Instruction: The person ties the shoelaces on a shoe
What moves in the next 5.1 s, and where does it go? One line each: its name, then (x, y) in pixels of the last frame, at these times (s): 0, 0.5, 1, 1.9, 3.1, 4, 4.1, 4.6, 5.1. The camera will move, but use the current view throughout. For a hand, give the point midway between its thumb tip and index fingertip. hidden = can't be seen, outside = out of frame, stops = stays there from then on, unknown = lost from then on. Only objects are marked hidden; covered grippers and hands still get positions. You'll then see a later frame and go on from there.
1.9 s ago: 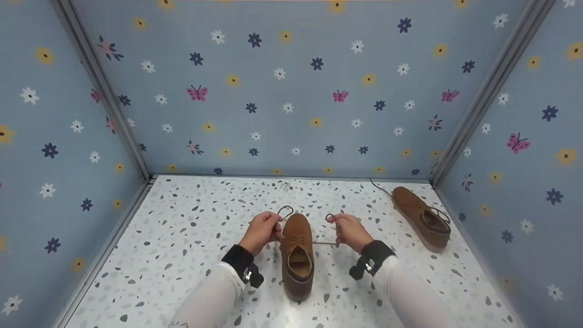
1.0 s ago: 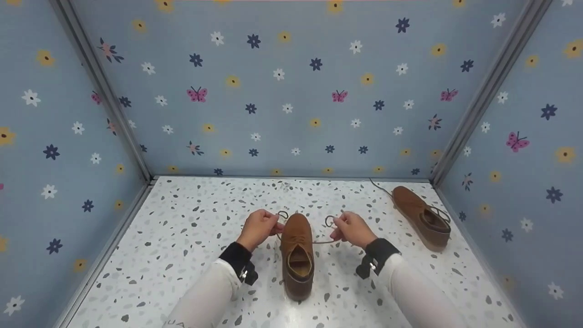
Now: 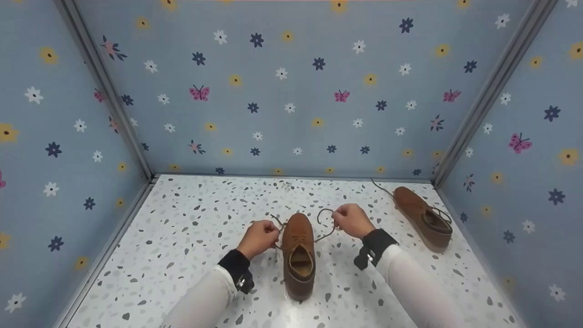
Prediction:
right hand: (326, 213) (305, 201) (306, 204) (289, 237) (289, 237) (291, 234) (291, 234) (290, 234) (294, 230)

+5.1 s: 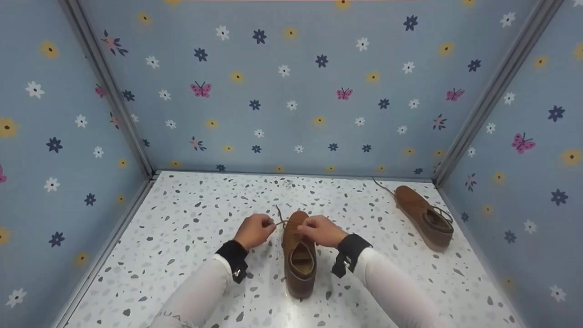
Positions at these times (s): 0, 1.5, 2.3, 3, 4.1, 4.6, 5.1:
left hand: (268, 223) (277, 240) (305, 259) (286, 237) (289, 228) (294, 232) (295, 233)

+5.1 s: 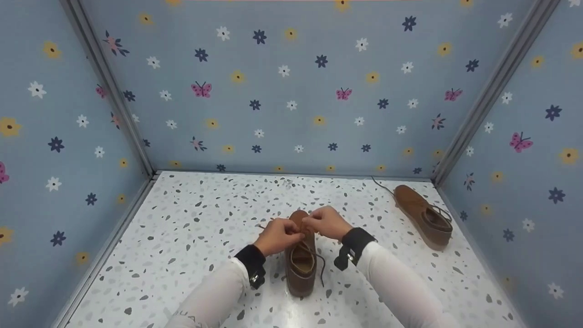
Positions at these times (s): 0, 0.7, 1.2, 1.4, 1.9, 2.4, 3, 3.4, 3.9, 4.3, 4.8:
right hand: (302, 220) (313, 212) (308, 235) (305, 244) (305, 245) (308, 239) (301, 229) stops

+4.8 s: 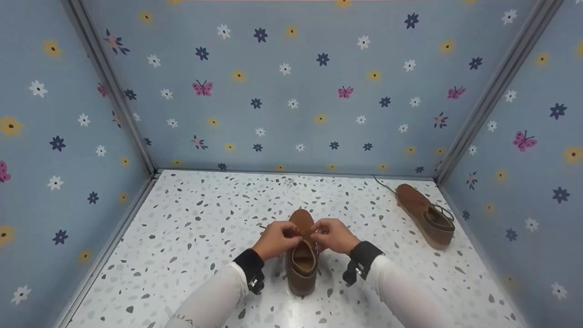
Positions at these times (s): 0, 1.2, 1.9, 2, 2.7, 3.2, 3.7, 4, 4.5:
left hand: (295, 234) (295, 235) (289, 220) (292, 222) (297, 227) stops
right hand: (304, 231) (303, 230) (304, 231) (304, 231) (304, 231) (308, 236) (299, 239) (293, 240) (303, 239)

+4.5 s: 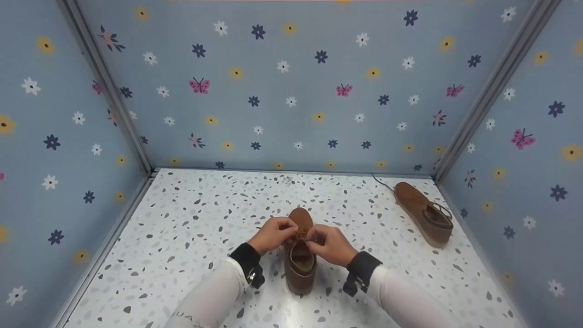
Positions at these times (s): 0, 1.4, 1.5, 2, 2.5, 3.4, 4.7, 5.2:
left hand: (292, 226) (273, 223) (271, 223) (279, 222) (287, 224) (285, 228) (283, 230) (278, 231)
right hand: (301, 238) (315, 230) (316, 230) (307, 230) (307, 229) (310, 228) (316, 238) (322, 233)

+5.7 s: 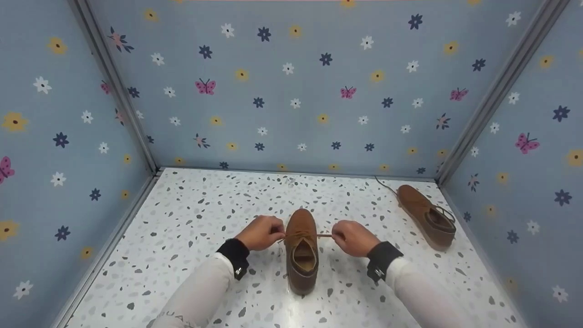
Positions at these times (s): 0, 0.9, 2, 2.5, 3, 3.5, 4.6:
left hand: (277, 233) (274, 237) (273, 228) (291, 226) (300, 231) (300, 232) (281, 231)
right hand: (328, 234) (327, 235) (312, 243) (308, 241) (311, 241) (318, 243) (321, 246)

